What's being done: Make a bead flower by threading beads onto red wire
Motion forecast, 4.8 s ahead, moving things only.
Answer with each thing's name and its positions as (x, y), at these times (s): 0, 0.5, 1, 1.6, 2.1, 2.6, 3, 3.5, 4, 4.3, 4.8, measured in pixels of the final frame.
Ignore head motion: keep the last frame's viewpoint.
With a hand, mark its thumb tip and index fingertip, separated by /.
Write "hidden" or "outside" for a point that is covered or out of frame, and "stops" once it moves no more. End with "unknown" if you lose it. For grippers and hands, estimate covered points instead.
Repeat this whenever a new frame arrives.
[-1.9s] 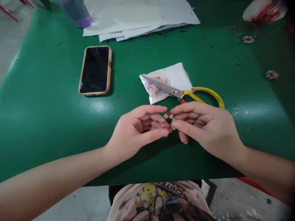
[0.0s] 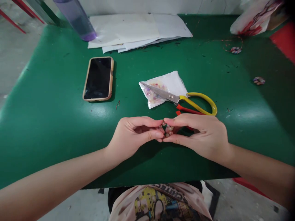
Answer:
bead ring on red wire: (165, 130) (166, 128) (164, 132) (163, 130) (165, 134) (166, 139) (167, 144) (165, 140) (164, 132) (164, 131) (168, 138)
left hand: (164, 135)/(164, 127) (163, 133)/(163, 123) (162, 130)/(161, 127) (160, 126)/(154, 127) (165, 135)/(161, 131) (163, 140)/(165, 138) (164, 142)/(169, 143) (164, 140)/(169, 140) (159, 131)/(162, 129) (159, 133)/(160, 132) (166, 145)/(168, 137)
right hand: (166, 139)/(164, 126) (165, 138)/(160, 118) (166, 137)/(155, 122) (163, 138)/(156, 119) (168, 132)/(165, 131) (168, 140)/(165, 135) (170, 144)/(172, 148) (167, 143)/(166, 141) (170, 133)/(166, 136) (167, 144)/(163, 128) (170, 140)/(166, 141)

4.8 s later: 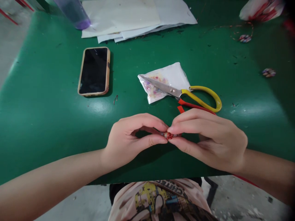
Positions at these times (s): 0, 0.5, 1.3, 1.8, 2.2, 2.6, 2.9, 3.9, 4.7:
bead ring on red wire: (169, 135) (169, 136) (168, 137) (168, 139) (168, 132) (168, 128) (166, 131) (165, 135) (165, 136)
left hand: (167, 143)/(169, 134) (167, 140)/(167, 139) (169, 140)/(168, 138) (167, 138)/(167, 140) (167, 132)/(167, 132) (164, 129)/(165, 125) (166, 138)/(167, 133) (168, 140)/(167, 138) (168, 139)/(167, 139)
right hand: (171, 138)/(167, 139) (170, 142)/(163, 137) (168, 147)/(170, 141) (169, 148)/(172, 148) (169, 140)/(171, 139) (175, 138)/(174, 119) (175, 135)/(183, 133) (177, 139)/(175, 143) (173, 141)/(174, 143)

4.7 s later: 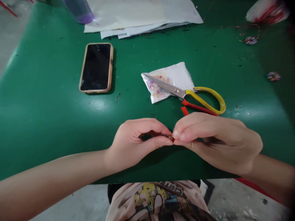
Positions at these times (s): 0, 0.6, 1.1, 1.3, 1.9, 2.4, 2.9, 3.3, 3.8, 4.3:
bead ring on red wire: (170, 138) (172, 132) (172, 132) (172, 131) (171, 131) (170, 132) (171, 131) (174, 136) stops
left hand: (172, 141)/(171, 141) (172, 139)/(176, 134) (172, 138)/(174, 134) (172, 138)/(172, 134) (173, 137)/(170, 136) (174, 137)/(169, 136) (172, 137)/(170, 134) (172, 143)/(176, 136) stops
right hand: (179, 144)/(181, 146) (179, 136)/(185, 135) (183, 137)/(184, 145) (182, 137)/(183, 144) (181, 136)/(180, 141) (179, 138)/(178, 146) (182, 139)/(178, 144) (179, 141)/(183, 141) (181, 142)/(183, 142) (182, 141)/(182, 138)

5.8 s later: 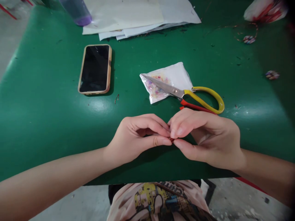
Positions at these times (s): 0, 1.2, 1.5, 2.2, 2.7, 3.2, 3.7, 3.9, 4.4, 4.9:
bead ring on red wire: (171, 139) (170, 121) (181, 110) (176, 120) (173, 119) (170, 122) (170, 120) stops
left hand: (172, 144)/(173, 142) (154, 111)/(167, 118) (156, 112)/(166, 114) (162, 127)/(173, 124) (159, 125)/(173, 126) (164, 127)/(167, 130) (164, 125)/(167, 128) (164, 128)/(170, 128) (164, 123)/(169, 130) (169, 135)/(167, 126)
right hand: (178, 142)/(179, 140) (178, 131)/(179, 116) (183, 115)/(181, 104) (181, 133)/(191, 134) (183, 128)/(187, 137) (186, 133)/(185, 143) (182, 123)/(177, 110) (180, 126)/(177, 116) (180, 120)/(179, 112) (180, 121)/(180, 112)

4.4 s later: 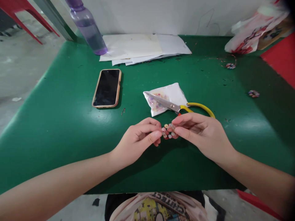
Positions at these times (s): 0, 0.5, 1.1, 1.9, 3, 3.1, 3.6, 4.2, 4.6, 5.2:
bead ring on red wire: (168, 131) (168, 130) (166, 133) (161, 143) (174, 128) (177, 123) (200, 94) (221, 83) (244, 86) (257, 87)
left hand: (163, 133)/(167, 139) (167, 143)/(165, 135) (165, 140)/(163, 134) (163, 139)/(166, 136) (156, 128)/(161, 121) (156, 128)/(161, 121) (158, 127)/(163, 123) (159, 127)/(164, 123) (160, 127)/(164, 123) (162, 130)/(167, 135)
right hand: (175, 131)/(174, 124) (175, 131)/(175, 124) (174, 139)/(172, 127) (173, 147)/(170, 142) (176, 135)/(176, 119) (178, 130)/(179, 114) (195, 105)/(200, 86) (218, 84)/(215, 80) (245, 84)/(242, 80) (211, 92)/(206, 89)

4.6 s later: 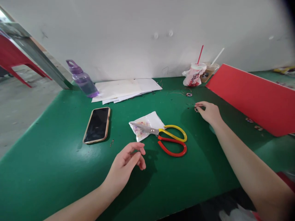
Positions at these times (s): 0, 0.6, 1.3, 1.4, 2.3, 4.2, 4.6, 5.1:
yellow and red scissors: (157, 132) (157, 132) (157, 133) (158, 132) (179, 111) (176, 109) stops
small plastic bag of beads: (146, 125) (146, 125) (146, 125) (147, 125) (144, 107) (137, 101) stops
smartphone in peach case: (97, 125) (97, 125) (97, 125) (97, 125) (97, 125) (107, 125) stops
left hand: (141, 151)/(145, 147) (143, 153)/(147, 157) (144, 156)/(151, 142) (147, 158)/(151, 142) (143, 126)/(143, 116) (107, 140)/(93, 126) (108, 143)/(91, 123) (108, 142)/(89, 121)
right hand: (198, 107)/(196, 105) (177, 116)/(174, 114) (166, 142)/(174, 138) (167, 140)/(175, 137) (185, 117)/(191, 117) (103, 114)/(101, 119) (104, 112)/(100, 117) (104, 118)/(108, 113)

